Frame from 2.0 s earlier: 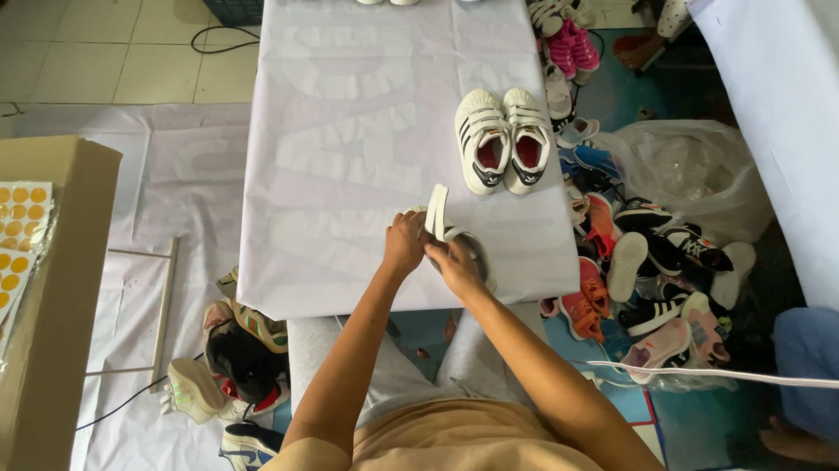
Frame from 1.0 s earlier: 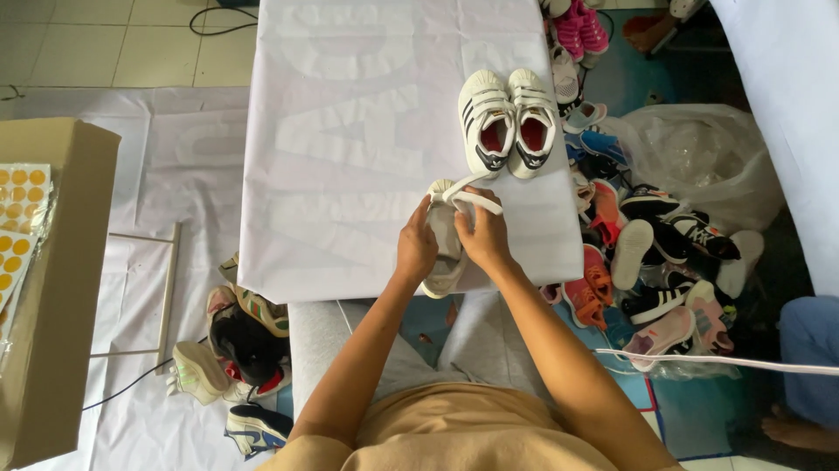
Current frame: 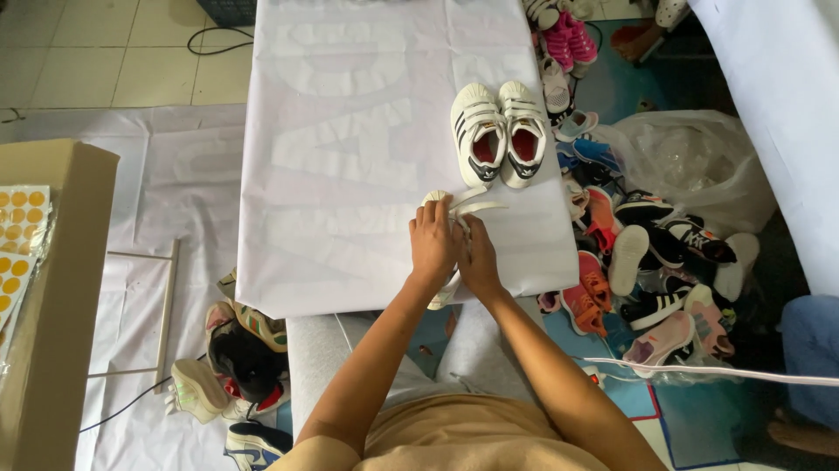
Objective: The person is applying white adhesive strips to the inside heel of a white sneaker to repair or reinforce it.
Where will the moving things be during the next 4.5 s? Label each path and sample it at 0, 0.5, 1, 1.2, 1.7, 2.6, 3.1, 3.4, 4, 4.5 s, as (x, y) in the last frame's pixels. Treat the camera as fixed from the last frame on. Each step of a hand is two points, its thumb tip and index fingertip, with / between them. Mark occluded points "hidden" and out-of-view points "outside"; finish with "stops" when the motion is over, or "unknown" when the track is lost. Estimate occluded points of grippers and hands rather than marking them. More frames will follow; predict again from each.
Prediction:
left hand: (454, 227)/(449, 200) (441, 237)/(440, 219) (425, 228)/(417, 218) (442, 227)/(435, 219) (436, 219)/(431, 212) (422, 219)/(419, 212) (426, 225)/(413, 219) (419, 219)/(421, 220) (440, 230)/(436, 218) (419, 241)/(404, 210)
right hand: (462, 233)/(462, 218) (427, 249)/(429, 244) (398, 250)/(397, 238) (424, 233)/(421, 226) (441, 233)/(448, 229) (430, 214)/(425, 210) (432, 224)/(428, 214) (436, 220)/(432, 211) (451, 226)/(441, 208) (430, 224)/(426, 217)

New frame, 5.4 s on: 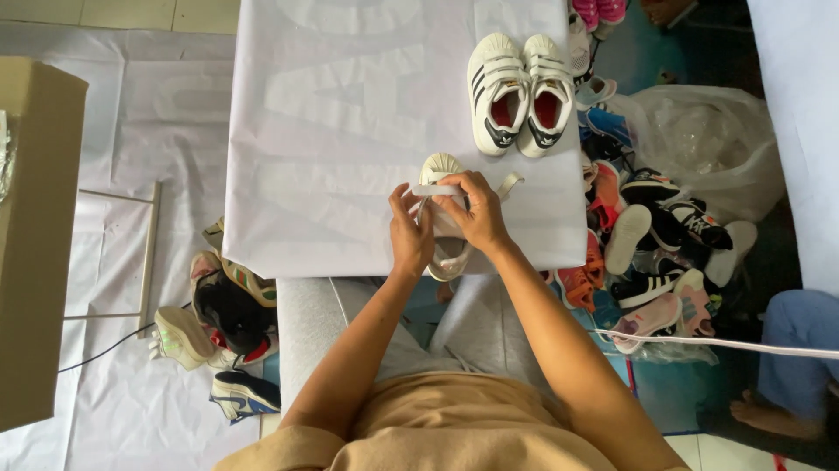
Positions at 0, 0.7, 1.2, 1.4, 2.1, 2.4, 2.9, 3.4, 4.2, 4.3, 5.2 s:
left hand: (428, 205)/(405, 184) (411, 203)/(414, 198) (417, 205)/(420, 190) (417, 206)/(422, 189) (415, 206)/(419, 194) (421, 197)/(415, 194) (419, 197)/(418, 196) (414, 195)/(415, 194) (417, 198)/(418, 197) stops
right hand: (433, 196)/(439, 184) (456, 178)/(452, 180) (449, 189)/(434, 173) (448, 193)/(429, 179) (434, 199)/(427, 190) stops

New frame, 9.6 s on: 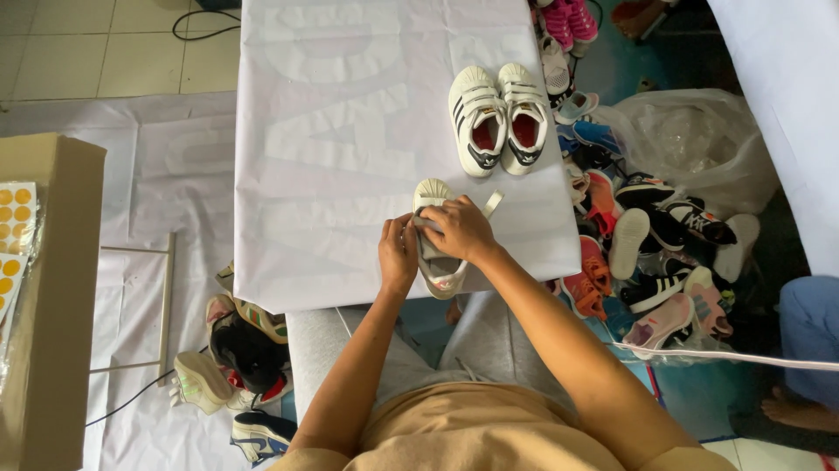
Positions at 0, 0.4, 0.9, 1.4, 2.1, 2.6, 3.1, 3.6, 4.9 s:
left hand: (409, 223)/(412, 219) (405, 221)/(409, 221) (407, 222)/(410, 224) (408, 223)/(410, 222) (416, 238)/(410, 219) (415, 239)/(409, 219) (415, 239)/(409, 219) (416, 239)/(410, 220) (415, 208)/(412, 217)

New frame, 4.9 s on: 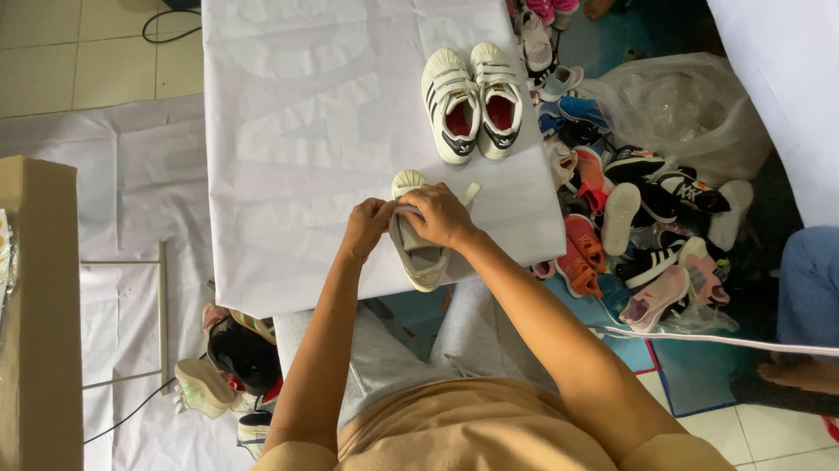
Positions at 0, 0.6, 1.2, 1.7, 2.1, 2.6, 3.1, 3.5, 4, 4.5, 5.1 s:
left hand: (393, 202)/(392, 212) (393, 202)/(391, 211) (395, 204)/(396, 211) (393, 206)/(394, 213) (390, 206)/(394, 214) (392, 205)/(381, 201) (395, 198)/(394, 214) (391, 200)/(393, 215) (384, 211)/(391, 227) (376, 211)/(389, 224) (390, 208)/(393, 219)

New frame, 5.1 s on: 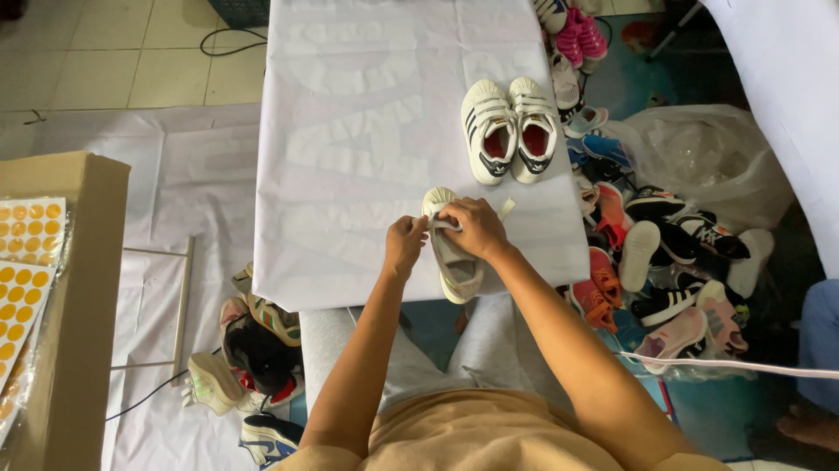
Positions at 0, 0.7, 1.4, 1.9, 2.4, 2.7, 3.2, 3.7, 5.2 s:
white sneaker with velcro straps and grey lining: (454, 246) (468, 243) stops
left hand: (425, 217)/(426, 228) (441, 210)/(441, 221) (448, 210)/(445, 211) (447, 210)/(444, 211) (442, 210)/(440, 212) (443, 208)/(441, 209) (435, 209)/(436, 213) (435, 217)/(435, 222) (434, 243)/(438, 247)
right hand: (442, 229)/(442, 220) (471, 240)/(462, 222) (492, 236)/(478, 226) (490, 236)/(478, 226) (476, 233)/(473, 220) (475, 233)/(475, 220) (493, 229)/(489, 215) (497, 228)/(545, 198) (500, 231)/(498, 228)

